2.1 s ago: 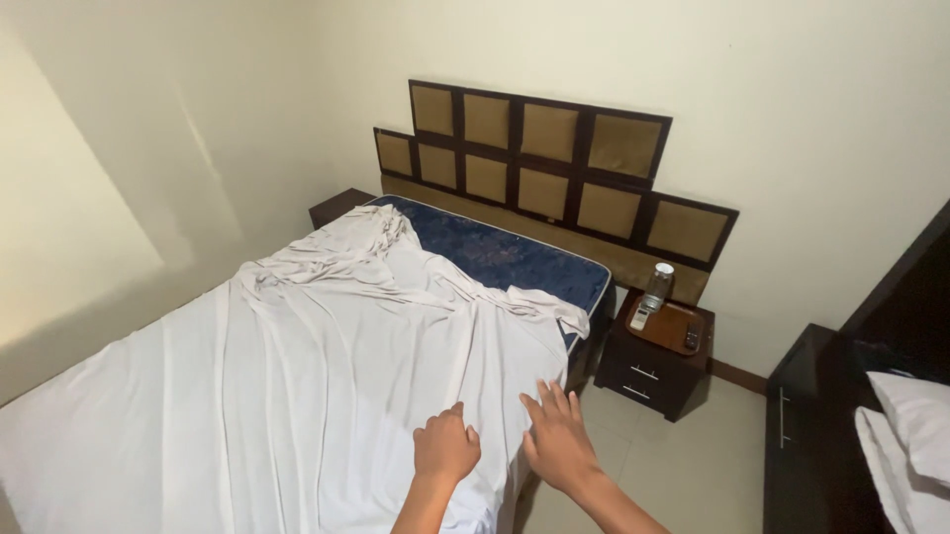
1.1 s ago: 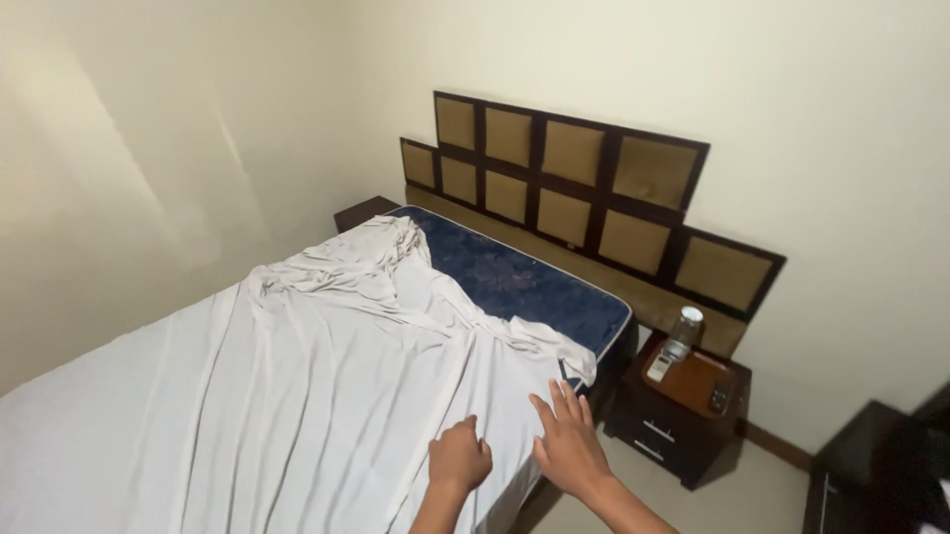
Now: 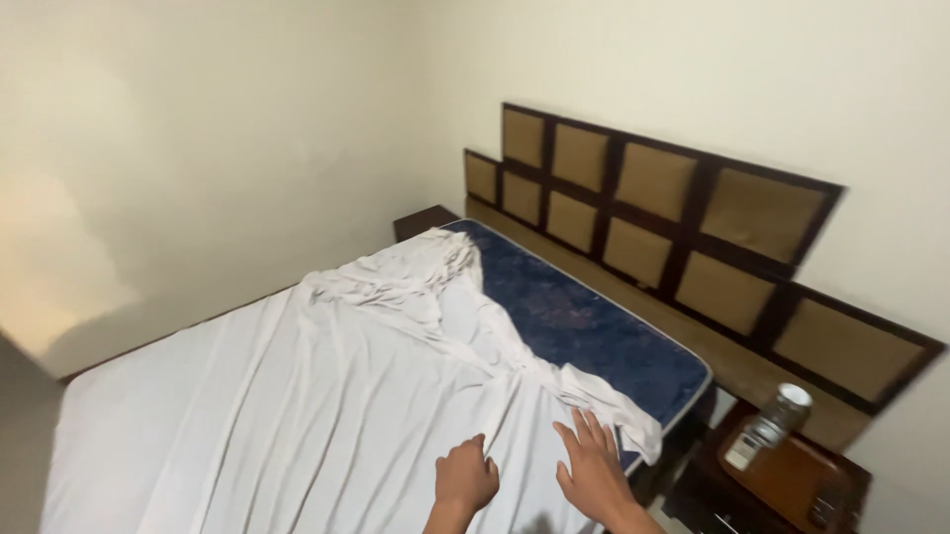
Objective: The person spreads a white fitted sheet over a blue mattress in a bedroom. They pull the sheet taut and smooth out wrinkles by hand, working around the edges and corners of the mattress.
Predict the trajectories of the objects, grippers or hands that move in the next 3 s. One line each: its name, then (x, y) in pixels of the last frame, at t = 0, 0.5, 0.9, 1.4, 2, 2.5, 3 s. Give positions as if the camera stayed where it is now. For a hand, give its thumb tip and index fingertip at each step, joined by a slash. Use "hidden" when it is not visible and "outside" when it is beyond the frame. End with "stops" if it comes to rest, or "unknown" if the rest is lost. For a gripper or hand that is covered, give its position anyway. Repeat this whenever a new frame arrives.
left hand: (488, 466)/(479, 439) (479, 392)/(463, 375) (480, 377)/(463, 363) (472, 361)/(456, 348) (510, 308)/(494, 298) (507, 264)/(492, 253) (498, 255)/(484, 245)
right hand: (560, 465)/(556, 420) (530, 379)/(516, 345) (524, 363)/(509, 334) (523, 354)/(509, 324) (556, 308)/(540, 283) (554, 262)/(542, 239) (548, 251)/(538, 229)

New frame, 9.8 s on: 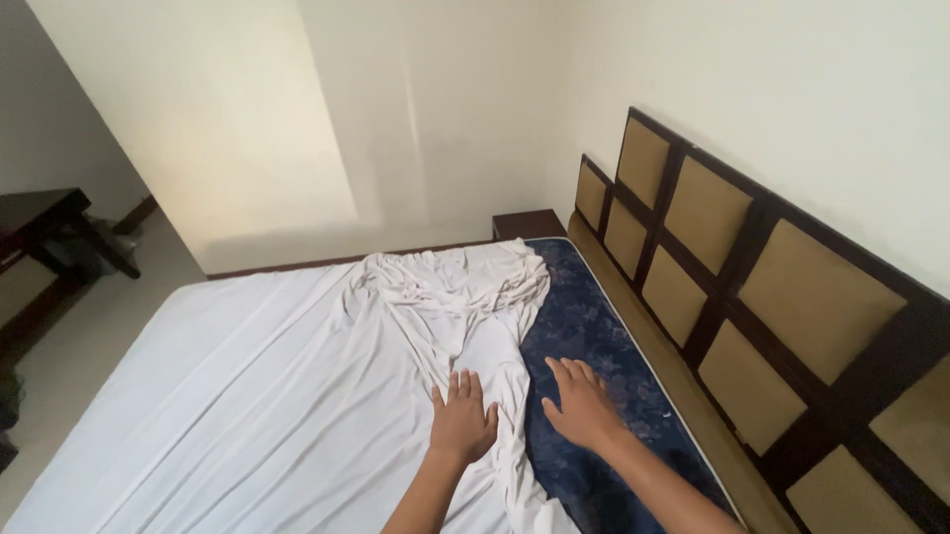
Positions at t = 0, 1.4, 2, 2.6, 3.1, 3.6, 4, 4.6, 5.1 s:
left hand: (493, 406)/(469, 373) (480, 489)/(457, 442) (534, 523)/(508, 472) outside/(510, 511) outside outside outside outside outside
right hand: (546, 402)/(553, 357) (554, 505)/(564, 448) outside/(644, 487) outside/(626, 495) outside/(566, 533) outside/(551, 517) outside/(556, 519) outside/(572, 530) outside

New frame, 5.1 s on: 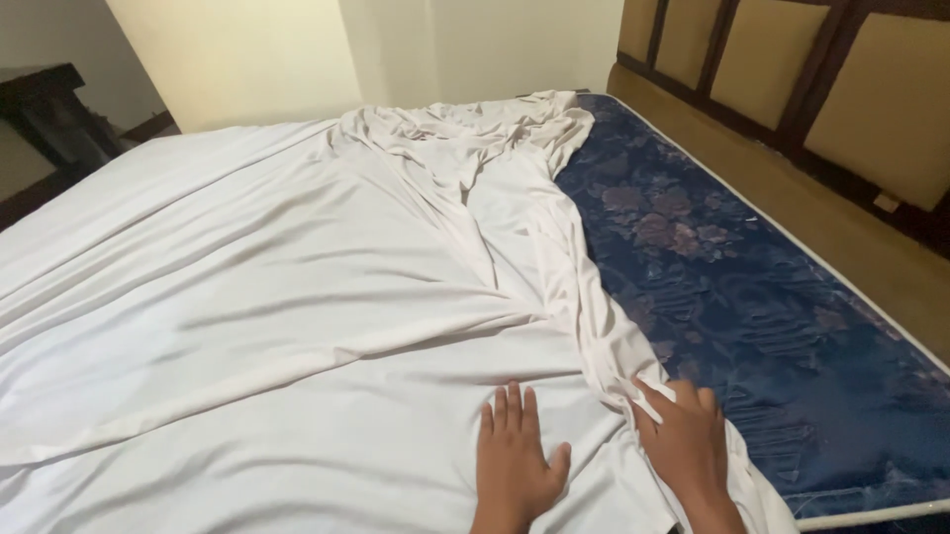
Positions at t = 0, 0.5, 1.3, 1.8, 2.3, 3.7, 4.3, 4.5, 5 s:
left hand: (564, 447)/(522, 391) (470, 404)/(473, 382) (455, 455)/(460, 447) (470, 466)/(466, 453) (373, 427)/(350, 401) (355, 447)/(309, 422) (328, 425)/(295, 397) (336, 430)/(301, 403) (323, 426)/(323, 415)
right hand: (634, 408)/(632, 381) (497, 403)/(498, 360) (506, 439)/(504, 425) (492, 442)/(500, 423) (411, 438)/(408, 385) (386, 433)/(387, 390) (381, 406)/(386, 405) (375, 402)/(388, 404) (371, 406)/(388, 409)

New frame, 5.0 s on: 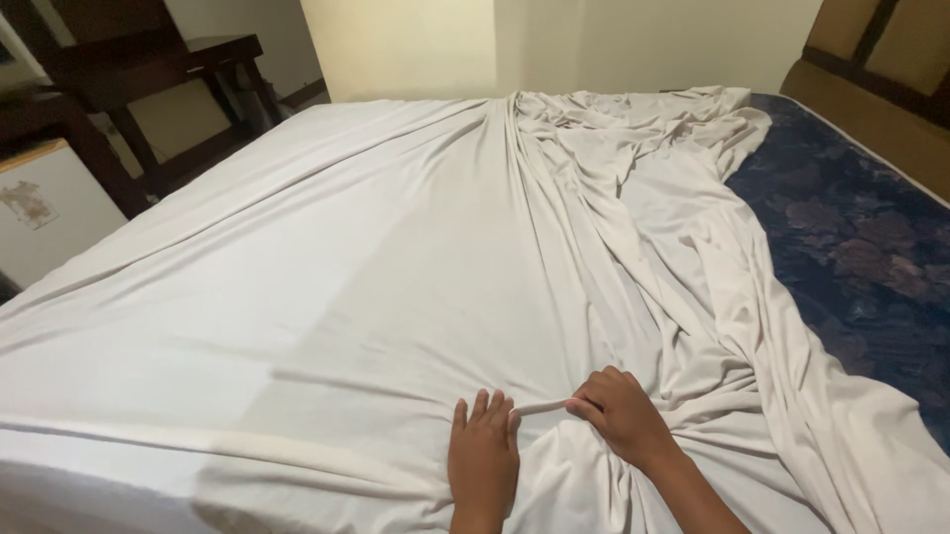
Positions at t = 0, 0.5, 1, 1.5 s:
white bed sheet: (453, 297) (453, 297) (453, 297) (485, 316)
left hand: (514, 414)/(508, 401) (519, 425)/(516, 421) (544, 447)/(501, 406) (521, 447)/(516, 423)
right hand: (567, 404)/(581, 411) (566, 422)/(567, 391) (574, 427)/(567, 418) (568, 413)/(575, 415)

